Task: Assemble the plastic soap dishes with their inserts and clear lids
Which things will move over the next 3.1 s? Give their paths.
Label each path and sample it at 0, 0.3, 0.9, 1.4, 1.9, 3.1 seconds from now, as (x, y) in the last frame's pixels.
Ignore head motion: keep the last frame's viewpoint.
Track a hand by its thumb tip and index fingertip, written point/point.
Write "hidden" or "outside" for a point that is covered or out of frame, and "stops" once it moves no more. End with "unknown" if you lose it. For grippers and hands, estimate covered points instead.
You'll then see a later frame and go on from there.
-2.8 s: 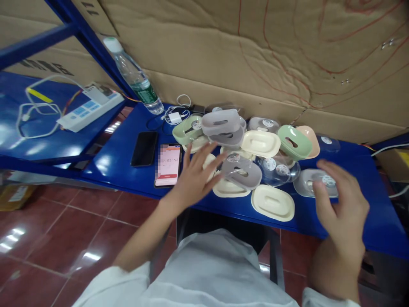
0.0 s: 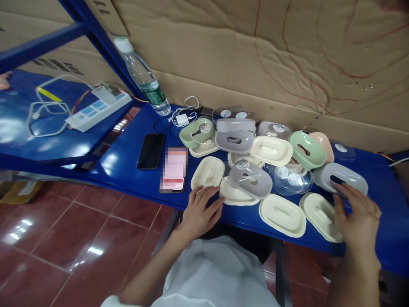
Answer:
gray soap dish with clear lid: (343, 180) (352, 192) stops
cream soap dish tray: (322, 217) (321, 214) (338, 219) stops
cream soap dish tray: (282, 215) (282, 215) (285, 213) (295, 210) stops
left hand: (218, 204)/(225, 199) (215, 204)/(223, 199) (210, 207)/(217, 198) (193, 185)/(197, 174) (181, 185)/(169, 169) (179, 196)/(170, 180)
right hand: (335, 195)/(337, 185) (320, 221)/(320, 209) (284, 229)/(278, 218) (271, 222)/(266, 217) (296, 220)/(295, 216) (292, 217)/(289, 211)

